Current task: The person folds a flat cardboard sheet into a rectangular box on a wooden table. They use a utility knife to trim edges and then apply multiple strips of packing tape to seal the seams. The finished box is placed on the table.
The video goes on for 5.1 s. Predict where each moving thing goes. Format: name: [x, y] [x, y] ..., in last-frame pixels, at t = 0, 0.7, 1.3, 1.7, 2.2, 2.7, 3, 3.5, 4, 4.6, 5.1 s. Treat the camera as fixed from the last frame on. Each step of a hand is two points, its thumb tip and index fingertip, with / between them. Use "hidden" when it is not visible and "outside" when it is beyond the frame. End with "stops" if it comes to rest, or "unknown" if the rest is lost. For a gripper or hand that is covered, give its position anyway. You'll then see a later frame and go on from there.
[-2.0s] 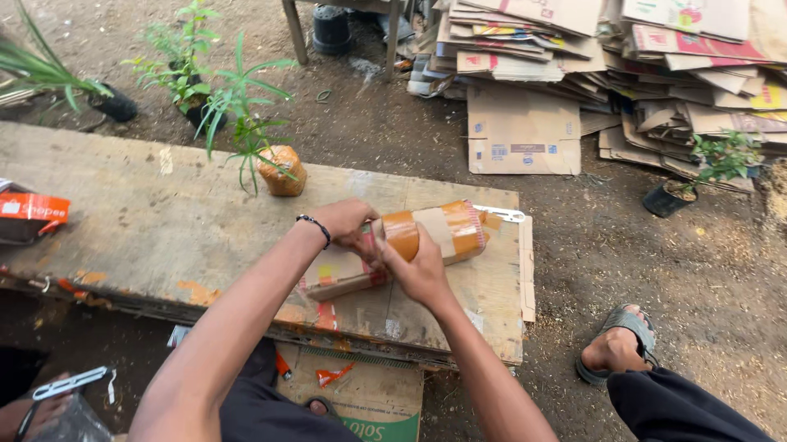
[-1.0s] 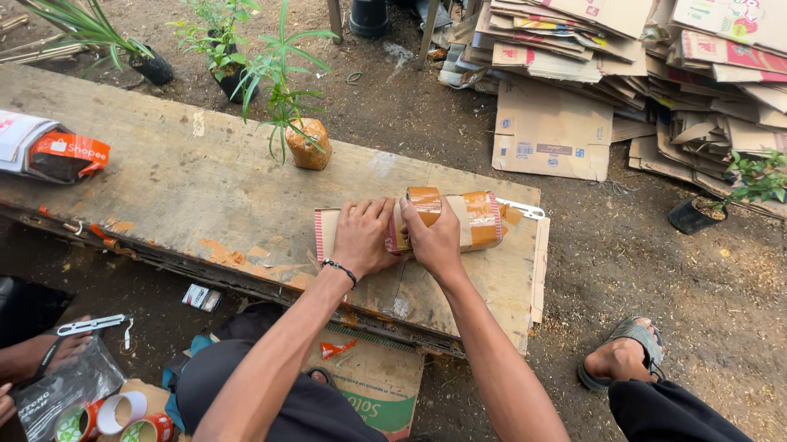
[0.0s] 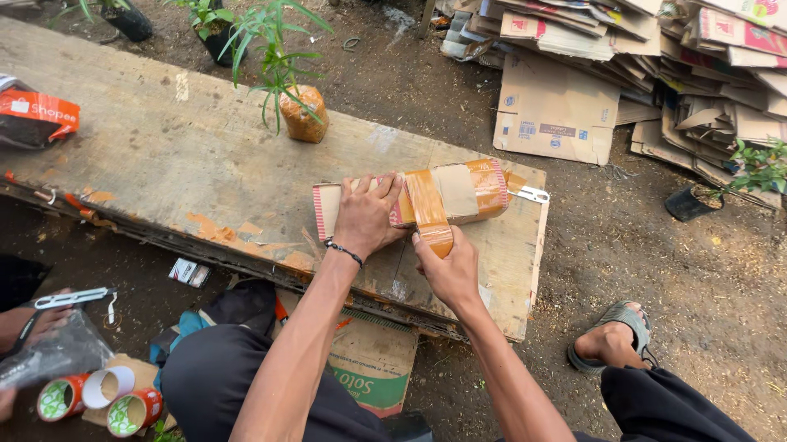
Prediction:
brown packing tape roll: [435, 238] [427, 255] [419, 278] [431, 291] [425, 285] [428, 280] [429, 281] [430, 280] [425, 284] stops
white utility knife: [530, 194] [530, 194] [530, 194] [530, 194] [518, 184] [513, 213] [464, 240] [456, 245] [482, 269] stops
left hand: [410, 230]/[399, 177] [405, 234]/[397, 176] [409, 248]/[391, 246] [424, 249]/[430, 255] [439, 260]/[429, 250] [437, 258]/[416, 245] [441, 261]/[415, 247] [441, 262]/[416, 248] [438, 260]/[415, 244] [440, 260]/[428, 248] [443, 281]/[414, 259]
right hand: [416, 235]/[427, 238] [408, 248]/[415, 255] [431, 258]/[417, 266] [529, 241]/[516, 236] [527, 201]/[530, 184] [521, 228]/[518, 218] [486, 253]/[467, 234] [488, 256]/[458, 238] [499, 268]/[506, 269] [425, 221]/[408, 189] [412, 233]/[403, 191]

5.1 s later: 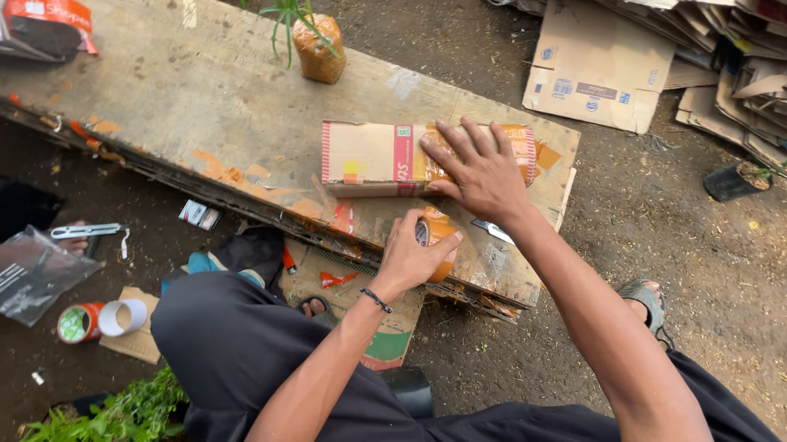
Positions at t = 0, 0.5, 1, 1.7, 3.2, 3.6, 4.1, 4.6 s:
long folded cardboard box: [427, 158] [429, 157] [456, 148] [479, 162] [460, 175] stops
brown packing tape roll: [435, 243] [391, 202] [279, 105] [250, 48] [239, 56] [215, 54] [326, 98] [388, 147]
left hand: [457, 240]/[428, 216] [407, 201]/[381, 164] [299, 76]/[291, 75] [346, 75]/[344, 69] [331, 76]/[327, 72] [332, 73]/[321, 60] [423, 104]/[402, 80] [450, 162]/[429, 121]
right hand: [428, 186]/[423, 140] [426, 207]/[439, 121] [459, 197]/[464, 108] [430, 211]/[427, 131] [433, 206]/[400, 174] [444, 164]/[430, 120] [421, 158]/[421, 117] [426, 214]/[420, 190]

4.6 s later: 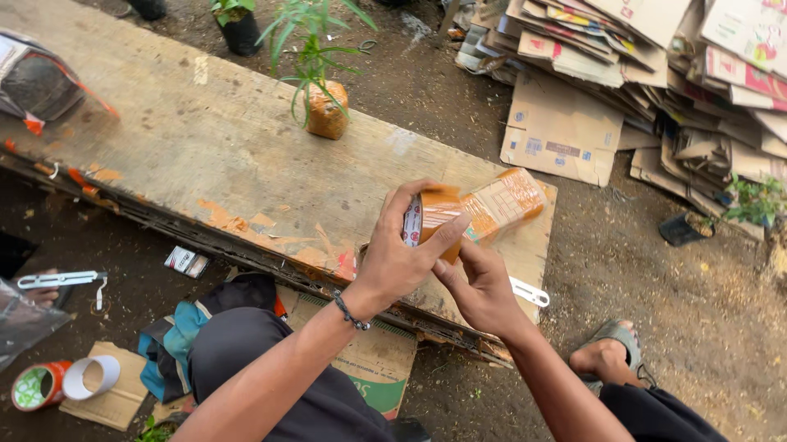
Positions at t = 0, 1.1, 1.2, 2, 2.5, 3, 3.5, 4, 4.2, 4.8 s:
long folded cardboard box: [465, 225] [465, 225] [456, 234] [480, 226] [498, 238] [494, 239] [488, 238] [484, 234] [481, 235] [471, 230]
brown packing tape roll: [435, 222] [540, 257] [543, 256] [536, 259] stops
left hand: [460, 223]/[437, 185] [396, 237]/[357, 237] [368, 252]/[354, 257] [411, 251]/[389, 220] [468, 234]/[451, 207] [445, 238]/[447, 211] [431, 238]/[437, 214] [435, 241]/[408, 199] [434, 241]/[425, 219] [430, 237]/[431, 226]
right hand: [433, 267]/[427, 245] [538, 276]/[526, 265] [534, 277]/[528, 259] [507, 244]/[490, 190] [524, 243]/[515, 190] [519, 244]/[509, 183] [509, 244]/[501, 195] [509, 245]/[500, 194] [502, 243]/[495, 195] [503, 277]/[505, 180]

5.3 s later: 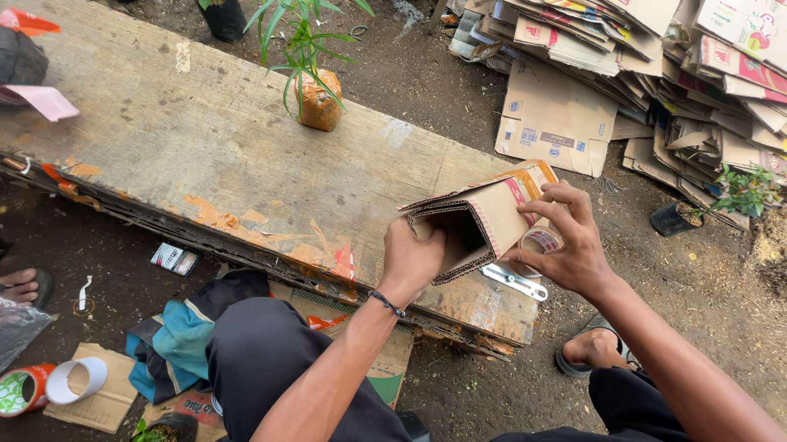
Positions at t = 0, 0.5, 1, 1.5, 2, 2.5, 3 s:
long folded cardboard box: [482, 221] [499, 224] [495, 221] [489, 221] [486, 222] [486, 219] [447, 207]
white utility knife: [515, 281] [515, 281] [515, 281] [515, 281] [504, 287] [514, 298] [473, 256]
left hand: [438, 230]/[438, 216] [468, 240]/[466, 243] [463, 233]/[466, 226] [457, 244]/[452, 251] [444, 241]/[434, 238] [431, 235]/[432, 226] [361, 219]/[354, 210]
right hand: [508, 257]/[524, 208] [537, 232]/[553, 205] [531, 230]/[545, 202] [517, 274]/[528, 260] [507, 297]/[511, 280] [517, 310]/[531, 295] [448, 266]/[451, 224]

